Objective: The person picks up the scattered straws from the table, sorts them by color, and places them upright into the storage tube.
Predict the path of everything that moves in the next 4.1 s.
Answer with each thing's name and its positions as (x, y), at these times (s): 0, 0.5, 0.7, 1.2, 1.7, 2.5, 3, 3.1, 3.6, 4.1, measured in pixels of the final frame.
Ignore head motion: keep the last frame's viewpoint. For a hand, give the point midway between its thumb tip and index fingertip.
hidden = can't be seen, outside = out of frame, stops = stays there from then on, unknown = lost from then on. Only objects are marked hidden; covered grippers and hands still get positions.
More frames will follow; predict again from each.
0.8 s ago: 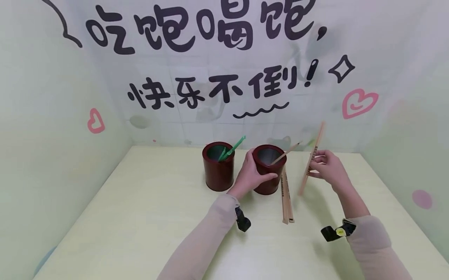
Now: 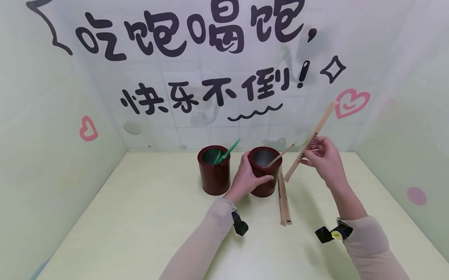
brown paper-wrapped straw: (310, 142) (306, 132) (304, 133) (292, 142) (274, 162) stops
right hand: (298, 146) (292, 139) (290, 139) (282, 144) (283, 147) (287, 157) (286, 168) (284, 170) (280, 185) (281, 192)

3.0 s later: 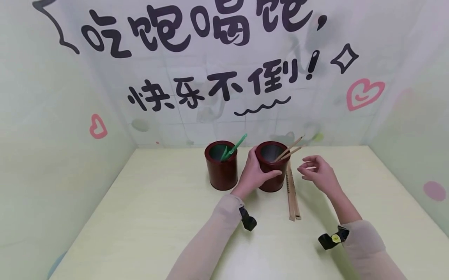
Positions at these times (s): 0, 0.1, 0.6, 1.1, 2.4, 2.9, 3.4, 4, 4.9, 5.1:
brown paper-wrapped straw: (294, 191) (294, 191) (294, 191) (294, 189) (309, 175) (322, 147) (327, 132) (316, 130) (280, 153) (280, 153)
right hand: (294, 164) (293, 165) (289, 181) (289, 189) (302, 174) (312, 151) (313, 138) (297, 139) (295, 149) (293, 152)

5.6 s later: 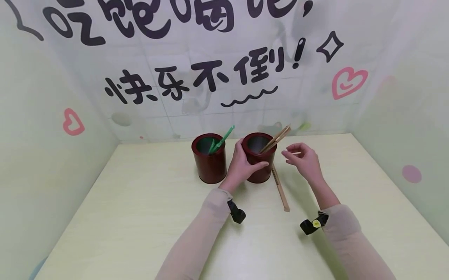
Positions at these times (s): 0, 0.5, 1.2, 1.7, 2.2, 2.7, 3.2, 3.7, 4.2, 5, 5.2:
brown paper-wrapped straw: (279, 185) (279, 185) (281, 186) (283, 183) (286, 170) (291, 154) (294, 137) (294, 122) (293, 112) (283, 122) (281, 124)
right hand: (279, 150) (272, 161) (272, 180) (274, 179) (278, 167) (284, 154) (287, 141) (285, 130) (282, 124) (272, 130) (271, 132)

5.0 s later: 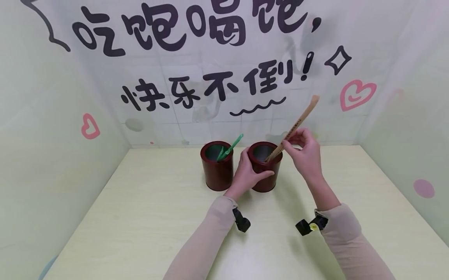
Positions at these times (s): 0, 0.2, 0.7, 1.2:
brown paper-wrapped straw: (292, 131) (290, 133) (274, 155) (277, 154)

